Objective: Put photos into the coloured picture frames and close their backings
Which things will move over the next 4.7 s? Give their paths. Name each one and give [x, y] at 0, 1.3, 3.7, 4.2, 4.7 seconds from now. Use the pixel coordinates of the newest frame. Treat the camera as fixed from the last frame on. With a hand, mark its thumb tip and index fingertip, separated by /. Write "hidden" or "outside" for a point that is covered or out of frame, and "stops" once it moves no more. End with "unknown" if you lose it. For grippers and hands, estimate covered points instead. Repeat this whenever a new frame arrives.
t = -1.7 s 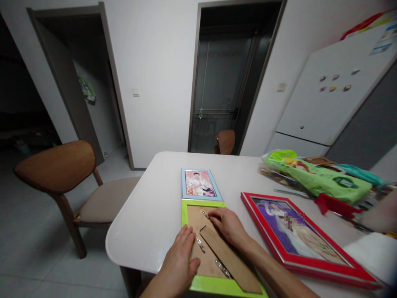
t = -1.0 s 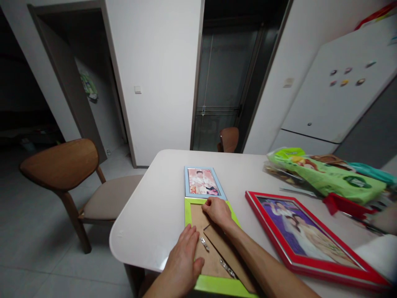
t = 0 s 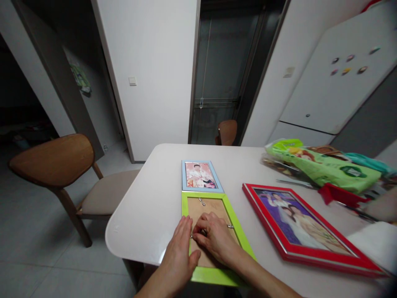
green picture frame: [212, 232] [215, 232] [309, 228] [301, 212] [299, 216]
left hand: [192, 252]/[191, 221] [224, 260]/[230, 259] [295, 225]/[308, 228] [295, 229]/[289, 220] [216, 201]/[212, 188]
right hand: [194, 233]/[195, 235] [234, 258]/[217, 240] [339, 216]/[309, 202] [324, 203]/[313, 202] [272, 206]/[261, 196]

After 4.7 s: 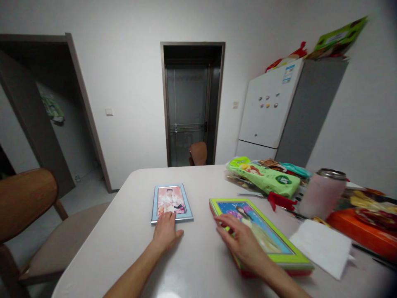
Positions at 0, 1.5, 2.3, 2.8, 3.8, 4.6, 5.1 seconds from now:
light blue picture frame: [171, 203] [170, 259] [176, 262] [170, 258] [173, 263] [181, 259] [182, 258]
brown backing board with stand: hidden [170, 257] [174, 260] [169, 256] [152, 255] [111, 268] [111, 268]
pink portrait photo with cream back: [171, 201] hidden hidden hidden [176, 243] [174, 255] [142, 248]
left hand: [182, 229]/[180, 215] outside/[144, 280] [157, 289]/[153, 256] [157, 283]/[154, 255] [133, 245]/[132, 235] [157, 266]/[153, 240] [133, 257]/[135, 235]
right hand: [221, 227]/[215, 218] outside/[168, 291] [186, 240]/[183, 238] [173, 291]/[167, 288] [174, 252]/[172, 238] [193, 246]/[197, 225] [200, 245]/[201, 229]

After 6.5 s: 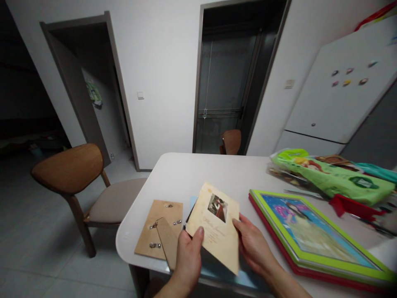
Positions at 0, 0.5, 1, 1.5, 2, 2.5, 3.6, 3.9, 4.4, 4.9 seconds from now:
light blue picture frame: [223, 242] [223, 242] [222, 237] [220, 237] [220, 237] [217, 230] stops
brown backing board with stand: [161, 228] [161, 228] [161, 228] [159, 234] [219, 235] [216, 228] stops
pink portrait photo with cream back: [215, 226] [222, 231] [221, 234] [221, 235] hidden hidden hidden hidden hidden hidden
left hand: [201, 224]/[202, 215] [206, 264]/[200, 235] [192, 266]/[189, 234] [151, 266]/[154, 239] [216, 272]/[213, 239] [214, 262]/[213, 245] [218, 277]/[211, 255] [218, 279]/[211, 252] [218, 280]/[212, 250] [218, 279]/[212, 253]
right hand: [230, 218]/[225, 207] [232, 217]/[225, 209] [222, 221]/[222, 210] [173, 260]/[165, 231] [244, 263]/[232, 242] [238, 256]/[228, 240] [211, 205]/[208, 207] [206, 201]/[207, 205] [205, 205]/[206, 208] [197, 224]/[197, 230]

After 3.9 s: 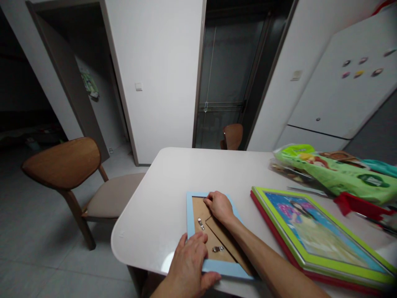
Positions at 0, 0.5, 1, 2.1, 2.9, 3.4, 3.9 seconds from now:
green picture frame: [311, 225] [311, 225] [311, 225] [311, 225] [311, 225] [283, 220] [212, 180]
red picture frame: [309, 236] [309, 236] [309, 236] [309, 236] [309, 236] [284, 231] [213, 187]
light blue picture frame: [217, 231] [216, 233] [217, 231] [227, 222] [342, 227] [291, 208] [213, 171]
brown backing board with stand: [216, 230] [215, 231] [216, 230] [224, 219] hidden hidden hidden
pink portrait photo with cream back: hidden hidden hidden hidden [331, 223] [286, 207] [212, 170]
left hand: [219, 282]/[211, 253] [219, 283]/[212, 251] [218, 283]/[212, 255] [227, 261]/[218, 252] [317, 252]/[295, 221] [269, 238]/[261, 211] [198, 182]/[196, 177]
right hand: [206, 199]/[207, 202] [206, 203]/[206, 206] [197, 223]/[197, 229] [262, 234]/[253, 221] [367, 228]/[347, 210] [320, 224]/[303, 220] [228, 176]/[223, 176]

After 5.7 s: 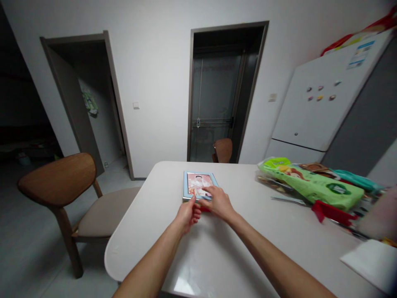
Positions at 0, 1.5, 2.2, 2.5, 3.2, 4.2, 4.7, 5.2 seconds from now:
light blue picture frame: [201, 185] [217, 266] [214, 262] [214, 261] [213, 260] [217, 262] [217, 262] [215, 259]
brown backing board with stand: hidden [217, 263] [213, 258] [212, 257] [212, 256] [200, 245] [157, 246] [160, 248]
pink portrait photo with cream back: [201, 185] hidden hidden hidden hidden [222, 234] [220, 261] [213, 258]
right hand: [201, 196]/[204, 196] [237, 254]/[229, 239] [208, 229]/[203, 225] [206, 228]/[200, 222] [209, 267]/[199, 260] [210, 253]/[202, 234] [228, 245]/[227, 235] [227, 240]/[231, 227]

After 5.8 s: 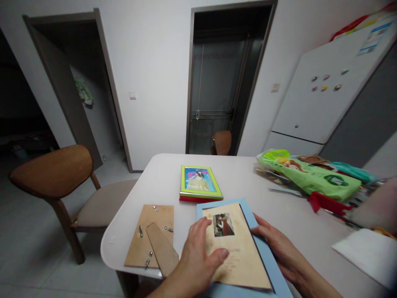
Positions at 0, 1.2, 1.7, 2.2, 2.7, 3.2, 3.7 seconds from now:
light blue picture frame: [237, 247] [229, 250] stops
brown backing board with stand: [152, 235] [152, 235] [152, 235] [152, 235] [152, 235] [151, 234] [163, 236]
pink portrait photo with cream back: [234, 244] [191, 241] [186, 223] [232, 244] [228, 244] [223, 243] [225, 248]
left hand: [222, 249]/[211, 220] [176, 256]/[179, 234] [186, 257]/[195, 229] [208, 263]/[205, 232] outside/[222, 263] [169, 286]/[175, 244] [155, 271]/[155, 240]
right hand: [248, 229]/[241, 210] [239, 229]/[238, 219] [205, 224]/[206, 212] [243, 227]/[241, 213] [237, 231]/[234, 218] [203, 238]/[199, 224] [181, 267]/[170, 235]

